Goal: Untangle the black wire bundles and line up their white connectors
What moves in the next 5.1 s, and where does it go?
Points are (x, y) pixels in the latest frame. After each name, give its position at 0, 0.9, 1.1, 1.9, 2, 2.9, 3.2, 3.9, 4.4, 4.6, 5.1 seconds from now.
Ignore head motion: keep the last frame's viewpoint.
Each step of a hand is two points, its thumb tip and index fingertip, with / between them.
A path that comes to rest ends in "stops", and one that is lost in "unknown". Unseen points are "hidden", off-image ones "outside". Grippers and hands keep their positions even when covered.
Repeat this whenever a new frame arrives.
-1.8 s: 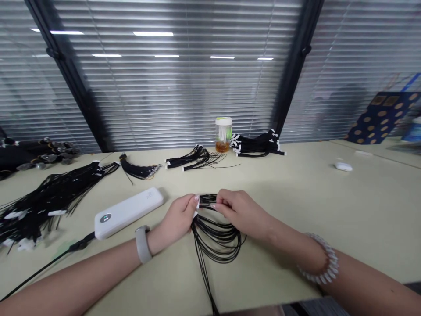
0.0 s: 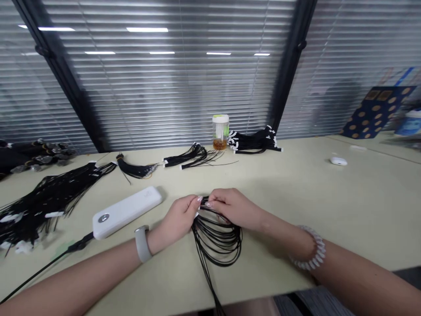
looped black wire bundle with white connectors: (218, 230) (214, 224) (214, 217) (212, 219) (213, 220) (213, 216) (213, 218) (211, 214) (211, 211) (211, 211) (212, 214)
left hand: (202, 199)/(197, 214) (199, 193)/(196, 210) (197, 192)/(195, 207) (198, 193)/(197, 206) (198, 194)/(196, 208) (198, 192)/(192, 207) (199, 192)/(193, 207) (195, 189)/(190, 204) stops
right hand: (210, 204)/(212, 210) (219, 202)/(217, 201) (221, 202)/(217, 199) (215, 207)/(202, 201) (215, 208)/(201, 201) (220, 204)/(223, 208) (221, 210)/(223, 215) (202, 232)/(207, 242) (202, 223)/(203, 226) (202, 222)/(206, 227) (199, 228)/(205, 237)

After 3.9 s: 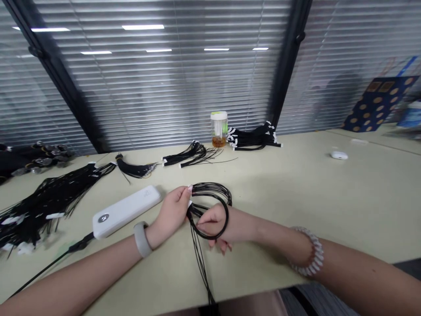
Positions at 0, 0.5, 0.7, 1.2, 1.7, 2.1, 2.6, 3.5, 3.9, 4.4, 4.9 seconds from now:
looped black wire bundle with white connectors: (210, 211) (210, 208) (210, 208) (212, 211) (213, 212) (211, 208) (212, 210) (212, 220) stops
left hand: (194, 187)/(189, 202) (193, 187)/(190, 201) (193, 187)/(189, 201) (194, 188)/(190, 202) (194, 188)/(189, 202) (194, 187)/(191, 202) (194, 188)/(191, 202) (197, 190)/(196, 204) (198, 190)/(196, 205) stops
right hand: (201, 229)/(207, 239) (201, 220)/(203, 224) (201, 219)/(205, 224) (198, 225)/(204, 234) (196, 225)/(198, 234) (211, 226)/(211, 234) (232, 162)/(226, 160) (211, 199)/(214, 205) (213, 199)/(213, 206) (209, 201)/(212, 207) (210, 203)/(210, 203)

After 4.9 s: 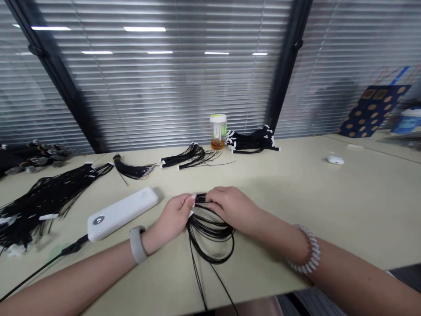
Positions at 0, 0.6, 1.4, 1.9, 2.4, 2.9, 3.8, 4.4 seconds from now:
looped black wire bundle with white connectors: (211, 226) (205, 216) (201, 198) (201, 200) (210, 221) (213, 229) (211, 230) (208, 217)
left hand: (197, 195)/(194, 211) (189, 188)/(189, 203) (182, 183)/(184, 197) (184, 184)/(186, 199) (193, 193)/(190, 207) (195, 197)/(191, 212) (197, 195)/(192, 211) (190, 188)/(191, 204)
right hand: (208, 206)/(208, 206) (203, 217)/(218, 216) (218, 218)/(222, 226) (237, 165)/(229, 151) (213, 196)/(215, 203) (210, 206)/(211, 213) (204, 203)/(208, 215) (210, 206)/(215, 199)

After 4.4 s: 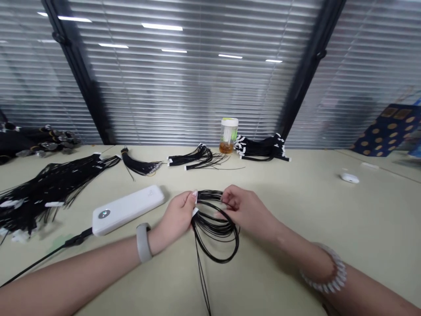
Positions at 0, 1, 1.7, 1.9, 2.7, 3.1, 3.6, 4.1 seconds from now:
looped black wire bundle with white connectors: (216, 224) (213, 209) (211, 203) (210, 203) (197, 181) (203, 192) (214, 217) (216, 231)
left hand: (200, 191)/(198, 208) (194, 186)/(198, 199) (193, 184)/(194, 201) (191, 183)/(194, 198) (182, 178)/(182, 188) (185, 180)/(188, 192) (194, 188)/(195, 205) (200, 193)/(196, 211)
right hand: (219, 212)/(224, 205) (207, 250)/(209, 253) (233, 220)/(237, 228) (233, 219)/(238, 229) (200, 248)/(196, 235) (244, 180)/(239, 189) (244, 175)/(232, 169) (226, 197)/(223, 199)

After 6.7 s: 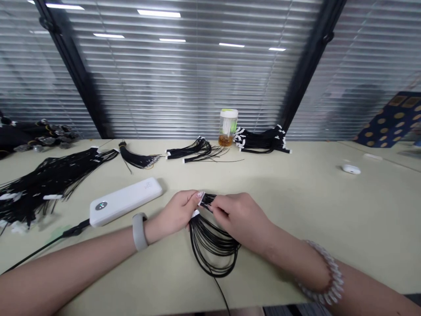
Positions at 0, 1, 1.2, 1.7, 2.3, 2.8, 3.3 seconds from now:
looped black wire bundle with white connectors: (214, 234) (216, 240) (217, 232) (207, 193) (208, 198) (210, 213) (212, 214)
left hand: (206, 193)/(201, 211) (211, 198)/(203, 217) (207, 193)/(203, 210) (189, 175)/(193, 189) (187, 177)/(192, 192) (195, 182)/(192, 198) (195, 183)/(189, 200)
right hand: (216, 207)/(216, 216) (214, 210)/(216, 217) (217, 203)/(216, 207) (222, 245)/(219, 246) (252, 124)/(246, 131) (206, 189)/(208, 187) (207, 188)/(208, 190)

